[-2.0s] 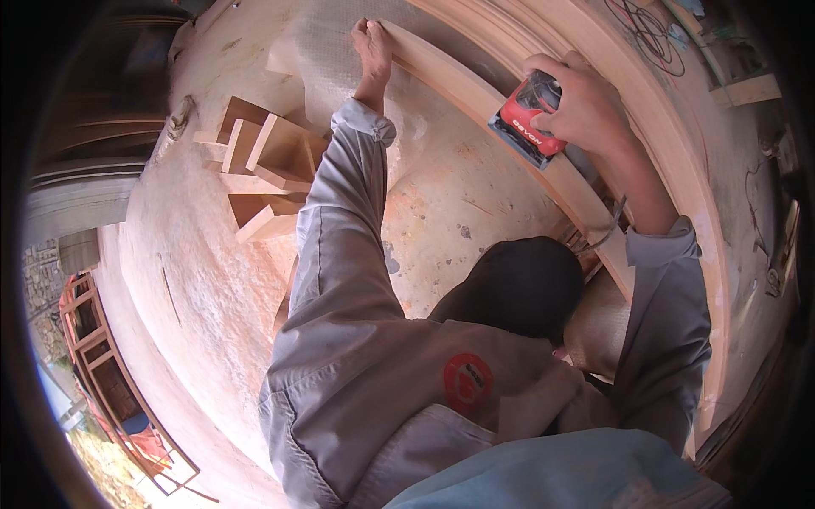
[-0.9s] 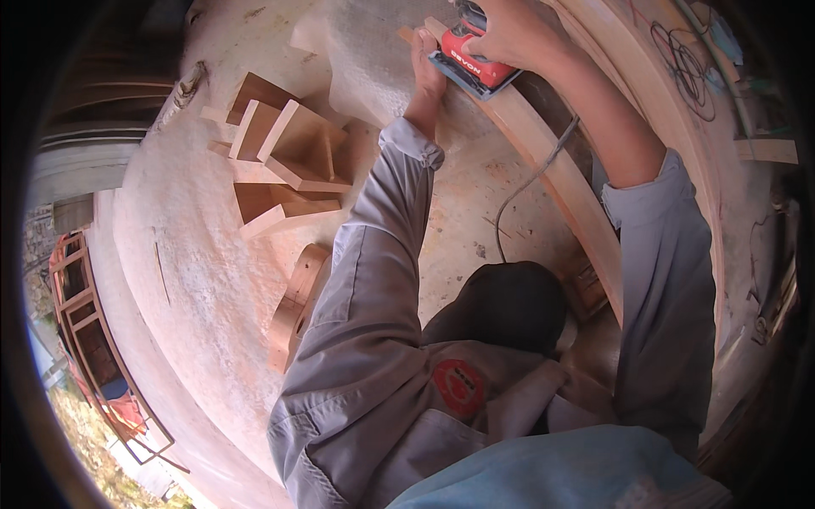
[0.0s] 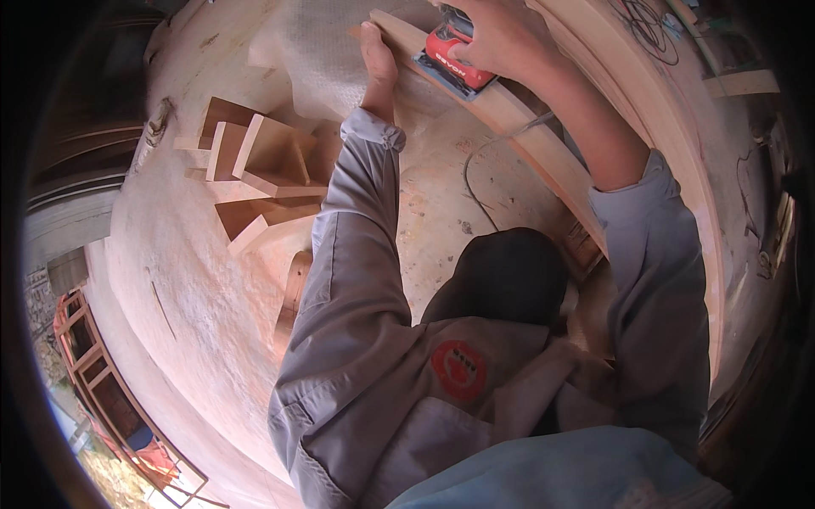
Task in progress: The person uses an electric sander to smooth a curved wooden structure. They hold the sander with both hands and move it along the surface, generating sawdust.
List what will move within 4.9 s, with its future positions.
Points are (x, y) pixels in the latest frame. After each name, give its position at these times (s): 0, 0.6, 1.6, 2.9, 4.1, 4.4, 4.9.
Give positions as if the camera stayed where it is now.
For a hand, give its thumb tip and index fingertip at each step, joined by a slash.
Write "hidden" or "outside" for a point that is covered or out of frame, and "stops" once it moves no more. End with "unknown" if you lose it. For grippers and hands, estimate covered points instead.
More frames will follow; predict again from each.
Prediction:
red electric palm sander: (456, 53) (478, 66) (608, 193) (683, 353) (679, 341) (685, 352) (653, 276)
long curved wooden strip: (545, 153) (552, 164) (538, 157) (620, 257) (595, 231) (610, 240) (599, 219)
left hand: (367, 22)/(383, 24) (369, 21)/(380, 18) (367, 5)/(369, 6) (597, 234)/(608, 217) (482, 114)/(490, 89) (580, 209)/(593, 195) (585, 209)/(597, 192)
right hand: (468, 54)/(456, 4) (477, 46)/outside (614, 199)/(627, 151) (690, 353)/(701, 349) (686, 347)/(703, 344) (692, 351)/(703, 352) (657, 271)/(683, 243)

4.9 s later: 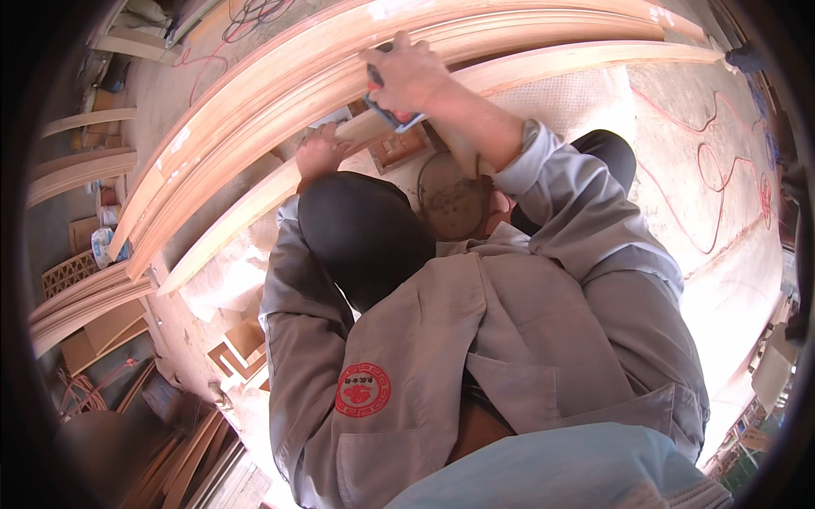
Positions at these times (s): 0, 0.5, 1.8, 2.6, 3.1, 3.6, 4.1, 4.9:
red electric palm sander: (391, 97) (536, 39) (508, 45) (600, 33) (477, 61) (558, 33) (585, 33) (421, 79)
long curved wooden strip: (364, 129) (393, 116) (403, 113) (407, 113) (401, 114) (400, 117) (394, 118) (383, 121)
left hand: (350, 142)/(334, 130) (340, 149)/(323, 138) (343, 149)/(325, 136) (344, 148)/(325, 139) (343, 148)/(326, 136) (338, 154)/(320, 145) (344, 148)/(327, 139) (349, 147)/(330, 131)
right hand: (379, 95)/(362, 57) (539, 15)/(547, 2) (503, 28)/(501, 1) (598, 18)/(604, 9) (468, 45)/(454, 26) (556, 16)/outside (589, 34)/(581, 7) (421, 70)/(398, 37)

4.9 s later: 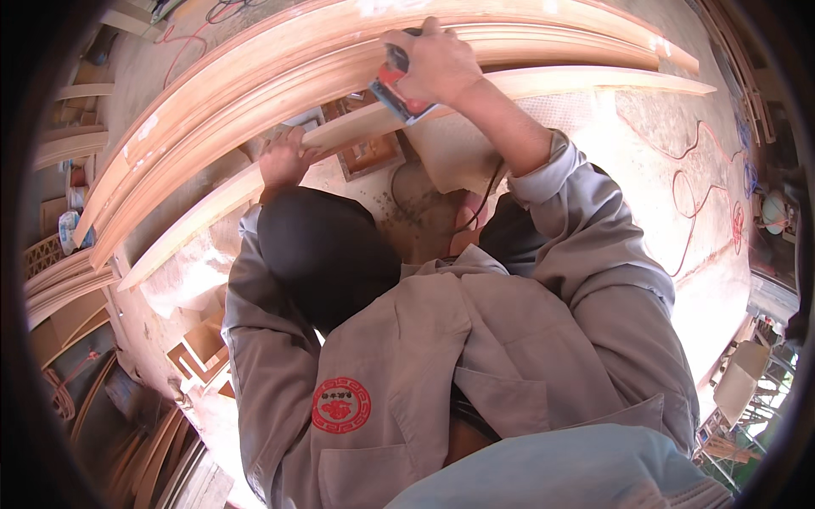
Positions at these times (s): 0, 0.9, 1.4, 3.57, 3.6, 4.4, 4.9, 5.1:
red electric palm sander: (402, 87) (521, 58) (416, 85) (604, 59) (608, 60) (545, 58) (478, 65) (539, 57)
long curved wooden strip: (357, 125) (356, 129) (340, 134) (384, 123) stops
left hand: (318, 149)/(300, 131) (332, 145)/(321, 132) (245, 188)/(234, 175) (333, 146)/(319, 139) (332, 146)/(318, 138) (332, 142)/(321, 128) (332, 140)/(321, 125) (328, 144)/(316, 130)
right hand: (403, 77)/(384, 39) (526, 42)/(512, 19) (426, 77)/(405, 36) (611, 48)/(621, 43) (614, 48)/(624, 43) (547, 37)/(556, 31) (480, 52)/(483, 16) (547, 33)/(557, 27)

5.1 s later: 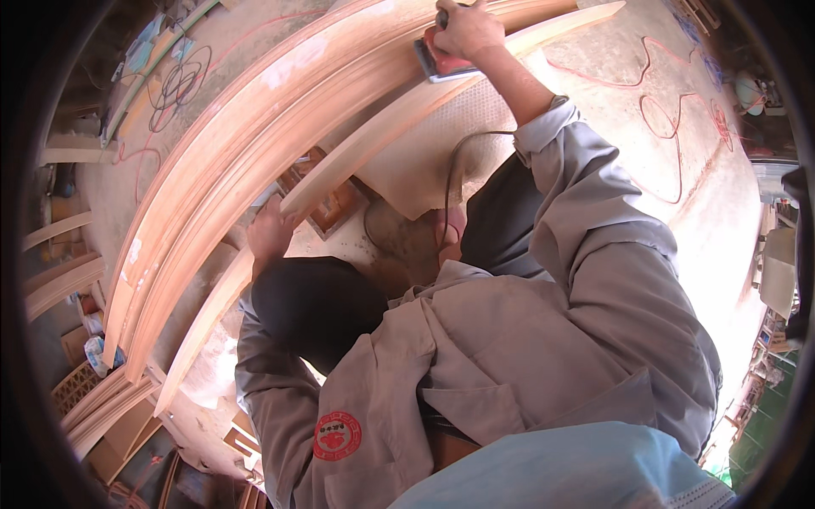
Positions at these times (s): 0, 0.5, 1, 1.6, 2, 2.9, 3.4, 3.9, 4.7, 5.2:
red electric palm sander: (444, 53) (518, 21) (411, 82) (383, 103) (498, 29) (510, 23) (516, 21) (413, 77) (503, 33) (532, 20)
long curved wooden strip: (331, 172) (323, 179) (325, 177) (319, 184) (323, 178) (308, 183) (326, 178) (336, 163) (326, 180) (327, 179)
left hand: (293, 214)/(277, 206) (292, 215)/(279, 212) (298, 209)/(284, 200) (235, 285)/(220, 273) (291, 216)/(274, 205) (292, 206)/(273, 188) (286, 223)/(268, 215) (306, 197)/(289, 182) (252, 267)/(237, 259) (251, 263)/(237, 256)
right hand: (440, 27)/(449, 14) (515, 13)/outside (404, 78)/(378, 43) (381, 93)/(360, 58) (497, 10)/outside (422, 45)/(416, 19) (513, 4)/outside (397, 61)/(372, 40) (512, 12)/outside (533, 1)/outside

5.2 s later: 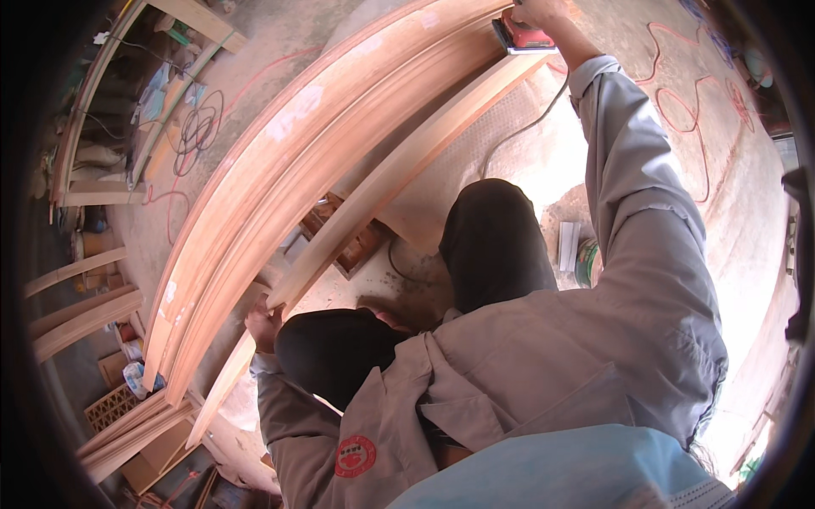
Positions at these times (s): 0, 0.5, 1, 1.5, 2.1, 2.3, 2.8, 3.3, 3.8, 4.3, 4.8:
red electric palm sander: (525, 32) (501, 48) (399, 127) (496, 47) (475, 102) (498, 94) (574, 55) (520, 93) (578, 58) (517, 83) (516, 145)
long curved wooden strip: (346, 220) (345, 226) (359, 204) (384, 181) (373, 204) (374, 214) (370, 223) (374, 228) (375, 221) (365, 225) (367, 213)
left hand: (281, 305)/(267, 300) (291, 295)/(276, 288) (343, 235)/(335, 214) (409, 174)/(390, 160) (363, 222)/(350, 210) (360, 235)/(345, 224) (357, 240)/(343, 231) (364, 244)/(354, 240) (361, 241)/(348, 233) (364, 234)/(353, 224) (364, 230)/(349, 213)
right hand: (522, 12)/(522, 1) (478, 36)/(481, 22) (397, 125)/(386, 85) (489, 28)/(486, 7) (469, 87)/(455, 56) (497, 80)/(488, 51) (566, 35)/(564, 18) (501, 89)/(493, 73) (581, 46)/(583, 30) (528, 67)/(532, 38) (514, 104)/(519, 67)

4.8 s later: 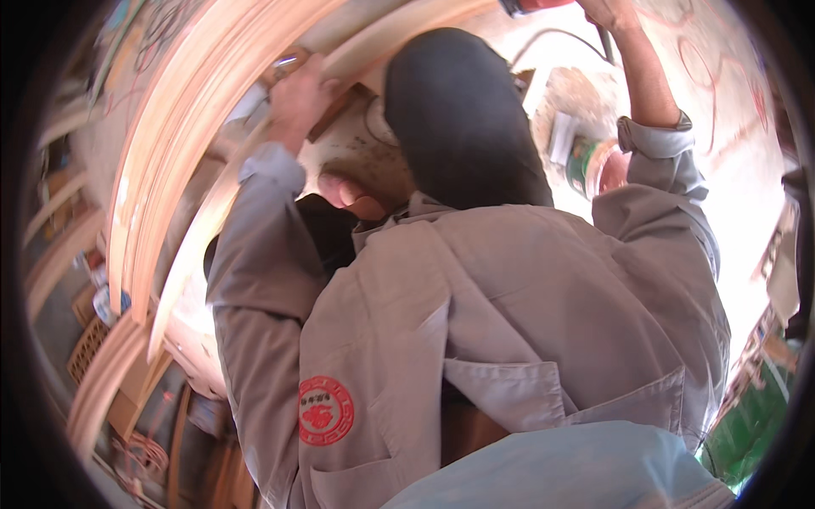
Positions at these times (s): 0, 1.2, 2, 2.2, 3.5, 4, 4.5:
red electric palm sander: (535, 5) (589, 95) stops
long curved wooden strip: (341, 64) (335, 62) (293, 127) (290, 144) (286, 152) (354, 66) (340, 79)
small white glue bottle with thin nozzle: (285, 61) (285, 61) (285, 61) (285, 61) (309, 62) (633, 0) (574, 11)
left hand: (335, 81)/(320, 63) (319, 85)/(305, 61) (348, 91)/(342, 85) (360, 88)/(356, 83) (373, 81)/(368, 79) (338, 88)/(321, 80) (330, 96)/(315, 91)
right hand: outside (585, 94)/(612, 102) (612, 51)/(630, 53) outside (318, 65)/(307, 61) (618, 0)/outside (566, 17)/(572, 7)

